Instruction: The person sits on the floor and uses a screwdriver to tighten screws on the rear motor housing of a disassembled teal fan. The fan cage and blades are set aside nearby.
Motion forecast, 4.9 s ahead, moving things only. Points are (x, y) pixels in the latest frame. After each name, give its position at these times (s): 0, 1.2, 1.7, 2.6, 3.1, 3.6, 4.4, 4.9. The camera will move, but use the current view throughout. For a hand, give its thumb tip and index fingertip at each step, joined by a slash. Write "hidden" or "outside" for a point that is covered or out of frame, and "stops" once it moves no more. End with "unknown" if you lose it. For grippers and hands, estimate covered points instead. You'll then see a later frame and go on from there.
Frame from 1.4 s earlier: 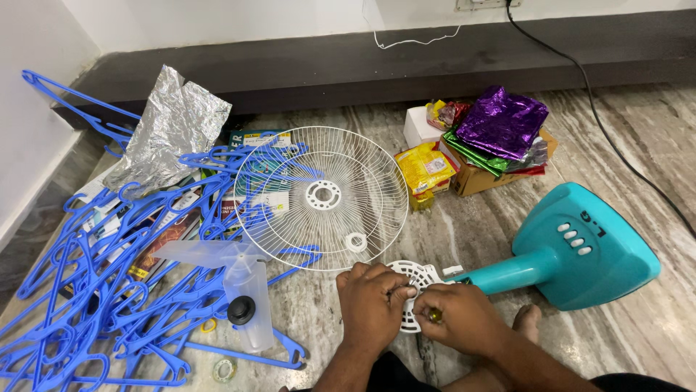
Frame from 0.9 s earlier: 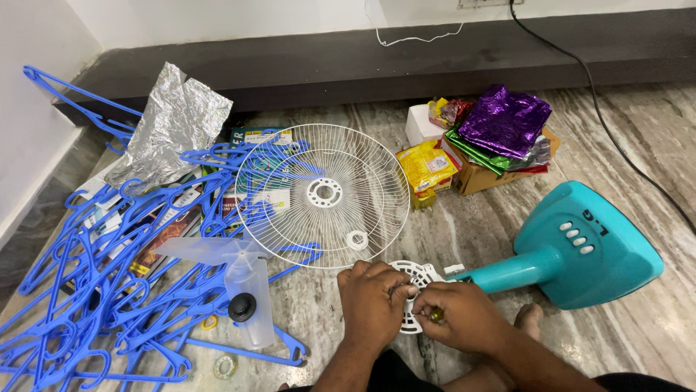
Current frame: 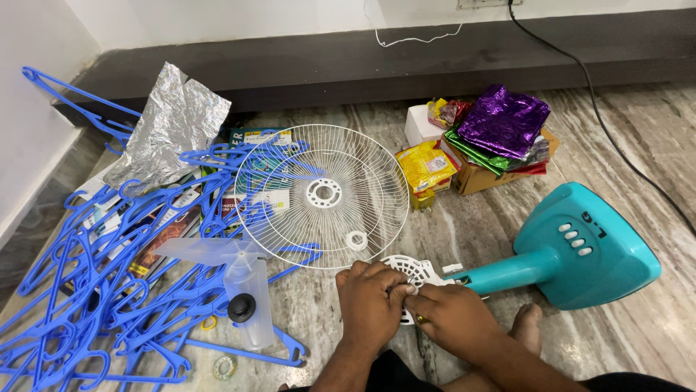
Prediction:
yellow-handled screwdriver: (422, 318) (423, 317) (432, 308) (442, 298) (444, 301) (448, 294) (438, 302) (442, 310)
left hand: (415, 286)/(406, 283) (413, 292)/(405, 287) (395, 315)/(391, 309) (404, 306)/(398, 307) (410, 301)/(402, 300) (417, 296)/(407, 290) (415, 290)/(415, 283) (416, 287)/(414, 282)
right hand: (419, 323)/(410, 307) (412, 321)/(413, 310) (415, 310)/(417, 302) (424, 297)/(430, 291) (422, 311)/(426, 295) (427, 297)/(425, 276) (415, 312)/(418, 300) (421, 329)/(422, 316)

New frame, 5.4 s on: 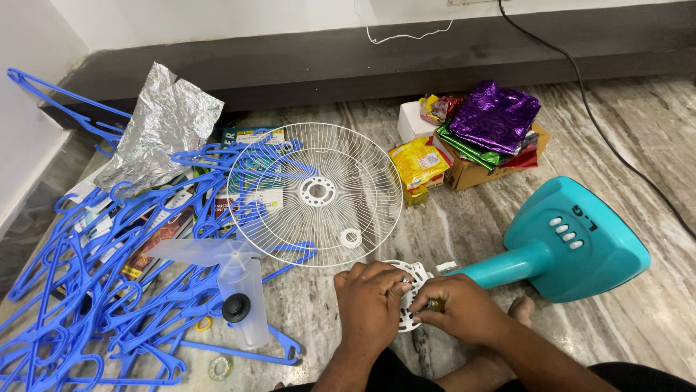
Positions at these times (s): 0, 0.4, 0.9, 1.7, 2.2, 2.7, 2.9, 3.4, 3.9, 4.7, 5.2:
yellow-handled screwdriver: (436, 305) (437, 303) (432, 305) (431, 307) (419, 313) (423, 312) (434, 300) (431, 304) (419, 317) (424, 314) (424, 314)
right hand: (416, 322)/(417, 313) (418, 320)/(415, 308) (413, 322)/(409, 309) (418, 312)/(412, 305) (403, 321)/(405, 302) (410, 315)/(410, 303) (418, 310)/(414, 301) (411, 312)/(411, 306) stops

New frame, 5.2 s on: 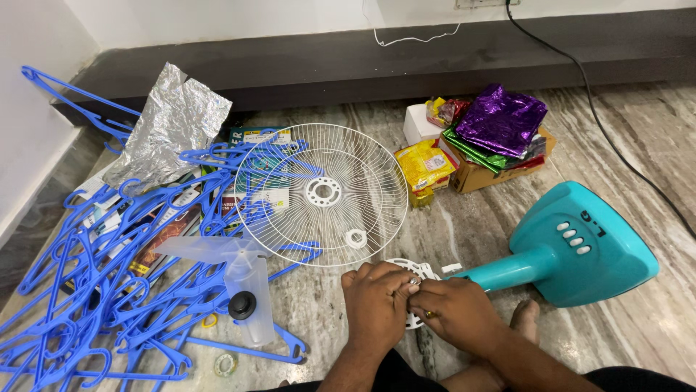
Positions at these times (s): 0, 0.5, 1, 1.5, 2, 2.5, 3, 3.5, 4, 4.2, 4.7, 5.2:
yellow-handled screwdriver: (430, 314) (431, 311) (429, 315) (429, 305) (439, 300) (452, 272) (434, 276) (433, 277) (432, 284) stops
right hand: (417, 315)/(416, 307) (417, 316)/(415, 308) (417, 320)/(419, 316) (414, 314)/(416, 306) (419, 316)/(419, 297) (454, 269)/(455, 245) (439, 277)/(441, 251) (439, 278)/(442, 253) (430, 294)/(437, 266) (432, 294)/(436, 267) (428, 304)/(431, 274) (430, 299)/(436, 272)

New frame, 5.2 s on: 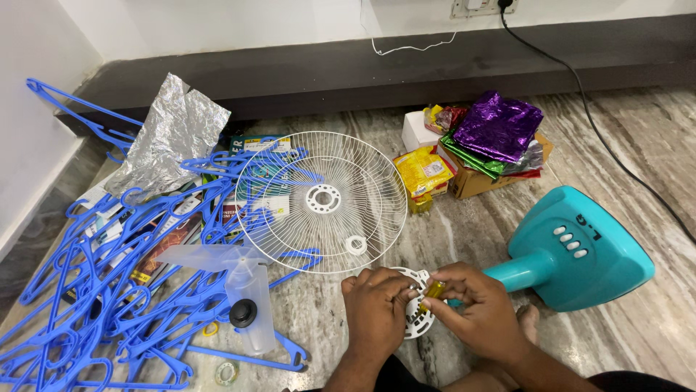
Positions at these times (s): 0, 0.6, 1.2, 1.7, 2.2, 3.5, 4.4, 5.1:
yellow-handled screwdriver: (431, 295) (431, 291) (427, 291) (427, 292) hidden hidden (441, 279) (440, 281)
right hand: (428, 305)/(433, 278) (430, 300)/(439, 271) (430, 301)/(433, 273) (429, 302)/(431, 272) (461, 280)/(447, 251) (412, 346)/(415, 288) (453, 267)/(462, 246) (443, 278)/(451, 255)

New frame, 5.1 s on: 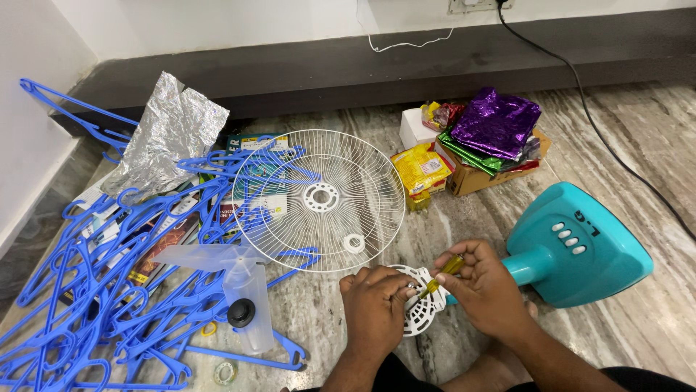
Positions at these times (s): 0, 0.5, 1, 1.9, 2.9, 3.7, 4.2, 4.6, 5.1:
yellow-handled screwdriver: (438, 280) (435, 284) (422, 297) stops
right hand: (441, 277)/(449, 254) (434, 287)/(444, 261) (419, 314)/(427, 281) (431, 299)/(430, 278) (432, 298)/(430, 281) (435, 291)/(431, 275) (430, 291)/(435, 279) (427, 294)/(429, 279) (428, 293)/(424, 280)

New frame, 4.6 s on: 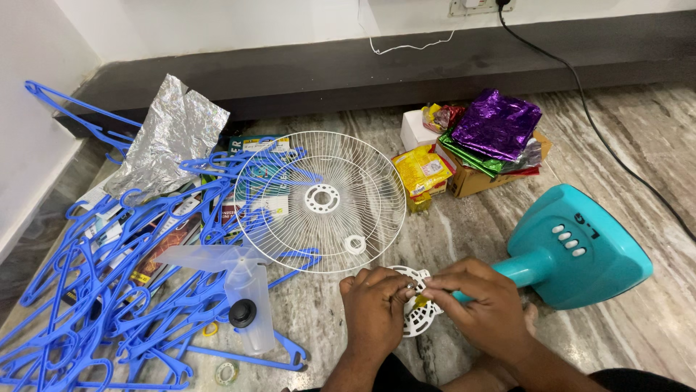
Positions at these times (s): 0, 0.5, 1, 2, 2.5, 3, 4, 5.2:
yellow-handled screwdriver: (420, 301) (420, 299) (419, 302) (418, 304) (419, 307) (450, 289) hidden hidden
teal fan body with white motor housing: (519, 270) (518, 270) (519, 269) (520, 272) (522, 277) (531, 279) (522, 278) (518, 272)
left hand: (412, 290)/(411, 283) (410, 291)/(410, 285) (410, 290)/(411, 284) (411, 291)/(411, 284) (411, 292)/(409, 287) (405, 306)/(396, 288) (343, 345)/(329, 339) (343, 305)/(349, 282)
right hand: (427, 295)/(430, 280) (429, 294)/(425, 281) (425, 298)/(423, 283) (415, 312)/(421, 295) (418, 298)/(433, 288) (462, 256)/(462, 266) (454, 269)/(455, 269) (454, 289)/(452, 277)

